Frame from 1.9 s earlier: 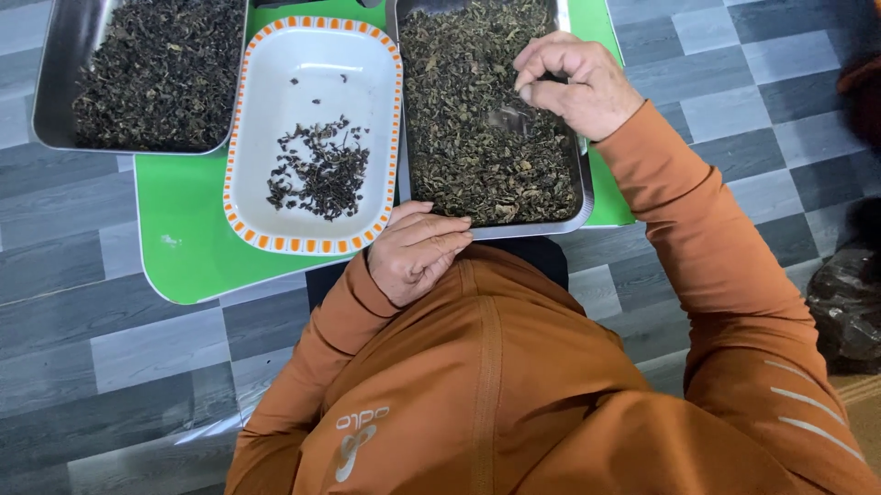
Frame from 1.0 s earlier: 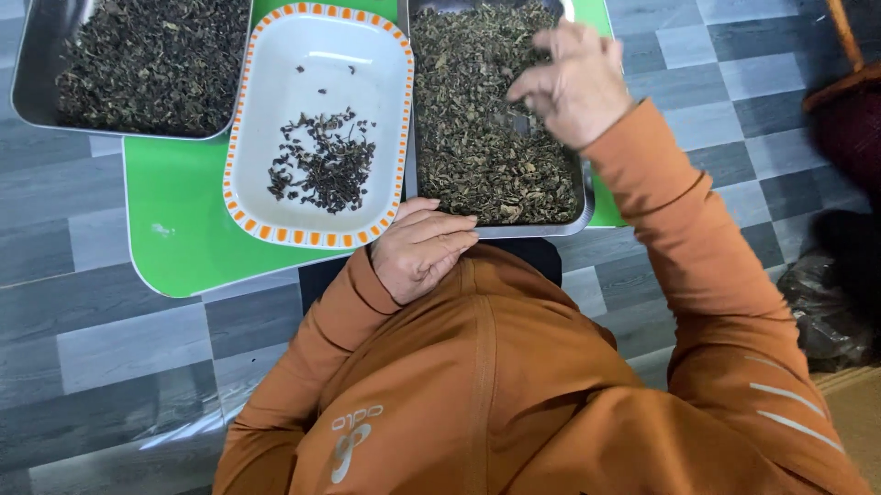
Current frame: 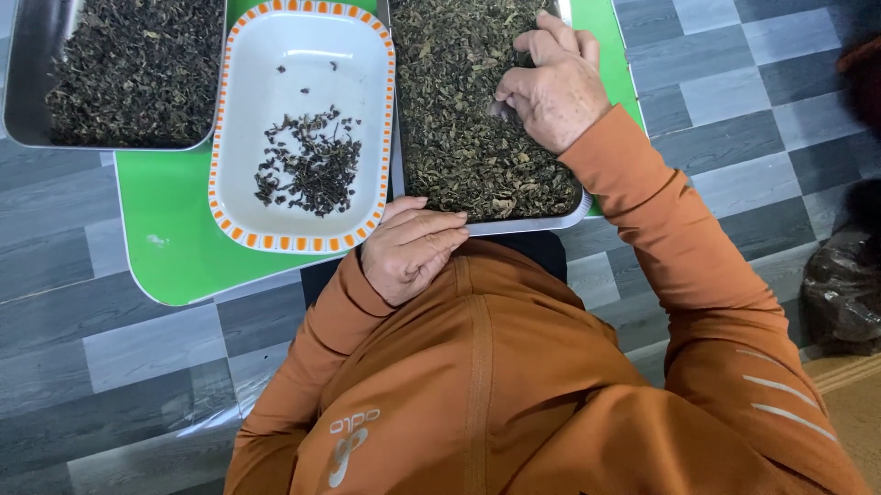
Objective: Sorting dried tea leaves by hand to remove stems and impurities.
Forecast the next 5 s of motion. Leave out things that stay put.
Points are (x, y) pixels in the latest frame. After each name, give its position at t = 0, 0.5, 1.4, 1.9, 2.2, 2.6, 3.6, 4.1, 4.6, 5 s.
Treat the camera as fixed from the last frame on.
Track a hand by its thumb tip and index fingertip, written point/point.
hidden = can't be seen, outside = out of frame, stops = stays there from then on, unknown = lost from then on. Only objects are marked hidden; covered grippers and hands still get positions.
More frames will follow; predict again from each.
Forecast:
right hand: (505, 97)/(506, 97) (512, 96)/(509, 96) (495, 100)/(492, 97) (503, 61)/(507, 65) (343, 89)/(347, 105) (426, 58)/(418, 63) (503, 118)/(488, 100) (480, 163)/(472, 152) (465, 129)/(452, 115) (507, 62)/(507, 72)

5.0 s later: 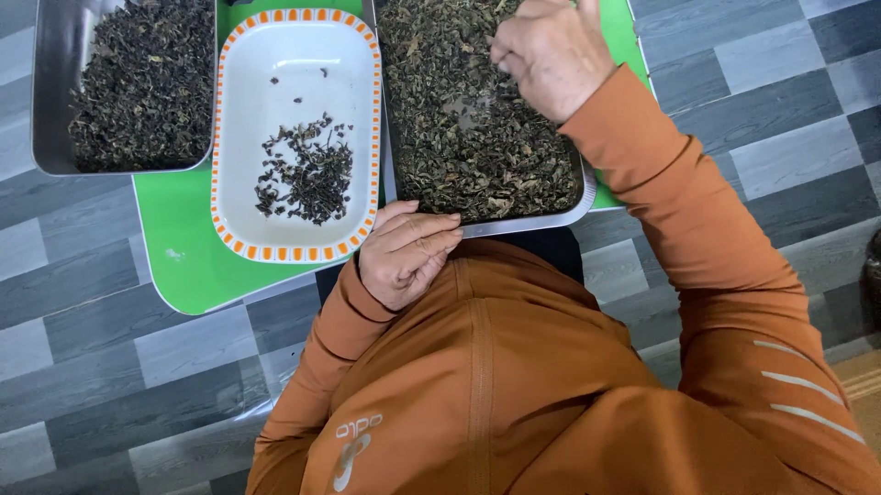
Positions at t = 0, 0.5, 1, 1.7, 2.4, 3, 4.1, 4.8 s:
right hand: (501, 50)/(501, 61) (468, 96)/(465, 90) (475, 80)/(471, 91) (464, 90)/(464, 80) (486, 64)/(478, 60) (468, 127)/(470, 118) (465, 114)/(464, 107) (475, 105)/(472, 104)

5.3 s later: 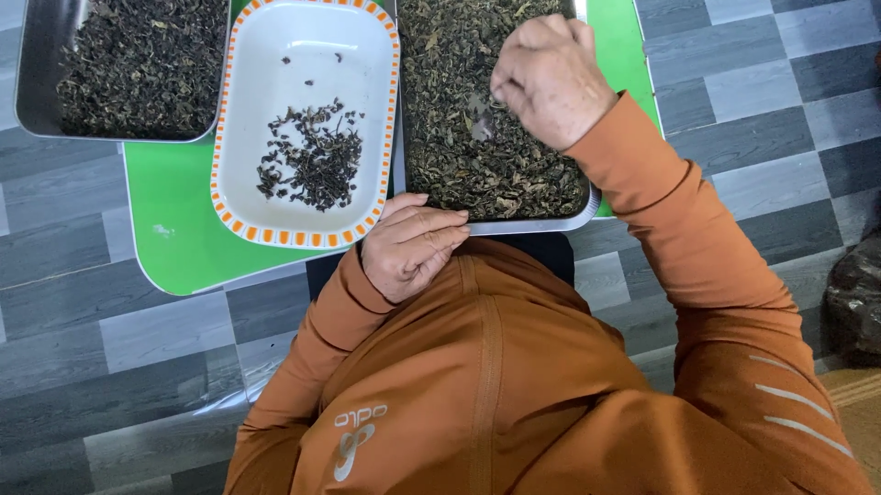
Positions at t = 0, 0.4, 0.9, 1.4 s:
right hand: (495, 93)/(499, 92) (494, 99)/(492, 94) (492, 115)/(493, 112) (512, 69)/(510, 73)

